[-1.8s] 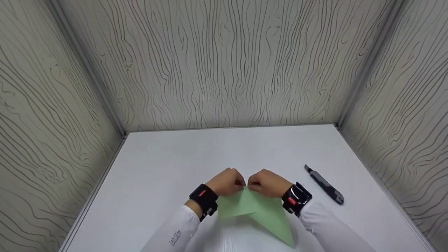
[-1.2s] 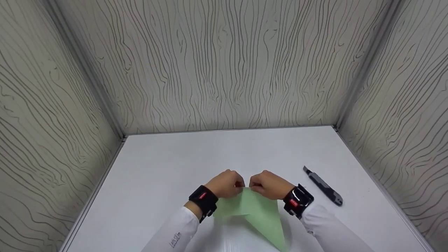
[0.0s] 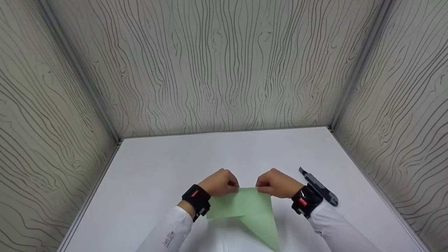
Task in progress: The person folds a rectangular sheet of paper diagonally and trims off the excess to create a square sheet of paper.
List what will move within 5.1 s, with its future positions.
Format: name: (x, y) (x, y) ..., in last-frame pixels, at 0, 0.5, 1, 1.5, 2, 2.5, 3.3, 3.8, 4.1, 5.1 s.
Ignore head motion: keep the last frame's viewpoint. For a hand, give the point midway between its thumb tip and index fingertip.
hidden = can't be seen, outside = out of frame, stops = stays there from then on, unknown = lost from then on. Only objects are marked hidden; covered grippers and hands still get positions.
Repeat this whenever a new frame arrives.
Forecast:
light green sheet of paper: (249, 208) (247, 208) (246, 206) (248, 202) (248, 197) (250, 197) (251, 192) (250, 195) (252, 196) (250, 189)
left hand: (243, 196) (239, 197) (235, 196) (231, 192) (229, 187) (225, 186) (221, 183) (222, 180) (239, 194) (258, 222)
right hand: (264, 197) (264, 196) (265, 194) (271, 190) (272, 186) (275, 187) (276, 193) (274, 199) (272, 199) (279, 211)

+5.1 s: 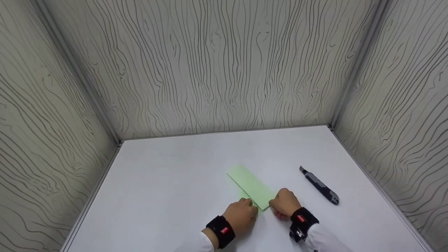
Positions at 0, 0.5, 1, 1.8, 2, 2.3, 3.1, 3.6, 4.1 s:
light green sheet of paper: (251, 189) (249, 189) (249, 190) (241, 186) stops
black and gray utility knife: (320, 185) (319, 185) (320, 186) (287, 199) (283, 207) (276, 210) (282, 204) stops
left hand: (259, 221) (254, 223) (251, 225) (252, 221) (251, 220) (251, 220) (247, 220) (248, 221) (247, 213)
right hand: (280, 211) (311, 189) (324, 195) (292, 210) (286, 216) (279, 219) (284, 215) stops

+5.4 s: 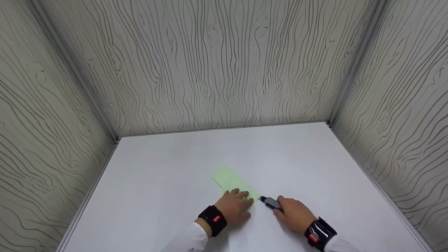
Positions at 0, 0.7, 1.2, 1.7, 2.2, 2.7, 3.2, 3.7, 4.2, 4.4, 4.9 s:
left hand: (258, 213) (258, 215) (258, 215) (258, 216) (257, 217) (252, 212) (247, 204) (246, 204) (246, 207) stops
right hand: (281, 215) (281, 210) (283, 207) (282, 206) (282, 206) (278, 216) (278, 220) (278, 216) stops

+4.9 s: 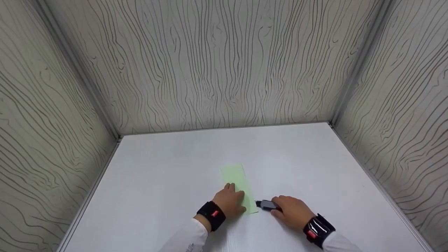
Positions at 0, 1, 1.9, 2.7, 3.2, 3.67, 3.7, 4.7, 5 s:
black and gray utility knife: (276, 206) (275, 207) (274, 204) (274, 202) (274, 202) (273, 201) stops
right hand: (277, 215) (276, 214) (275, 212) (275, 210) (275, 210) (275, 210) (274, 210) (273, 207) (272, 206)

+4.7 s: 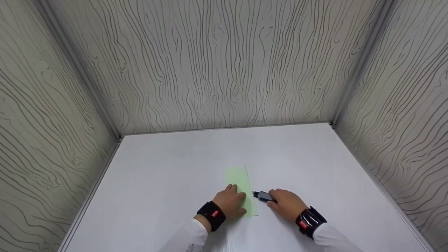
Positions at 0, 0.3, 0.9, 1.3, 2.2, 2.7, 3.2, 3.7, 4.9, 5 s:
light green sheet of paper: (242, 188) (242, 188) (242, 188) (242, 188) (242, 189) (242, 188) (242, 189) (242, 189) (249, 203) (249, 204)
black and gray utility knife: (272, 199) (272, 198) (270, 196) (270, 195) (269, 192) (269, 191) (269, 189) (267, 189) (270, 198) (270, 198)
right hand: (274, 207) (273, 206) (273, 205) (272, 203) (271, 200) (272, 199) (270, 197) (269, 196) (273, 207) (273, 207)

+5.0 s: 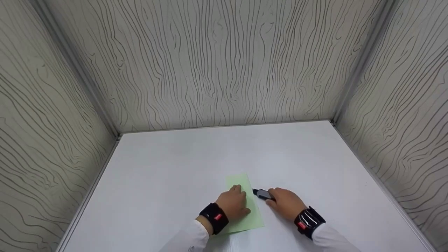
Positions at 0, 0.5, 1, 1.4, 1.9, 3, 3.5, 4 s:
black and gray utility knife: (270, 197) (271, 195) (269, 194) (269, 192) (268, 191) (267, 188) stops
right hand: (273, 206) (272, 204) (272, 202) (271, 201) (270, 200) (269, 197) stops

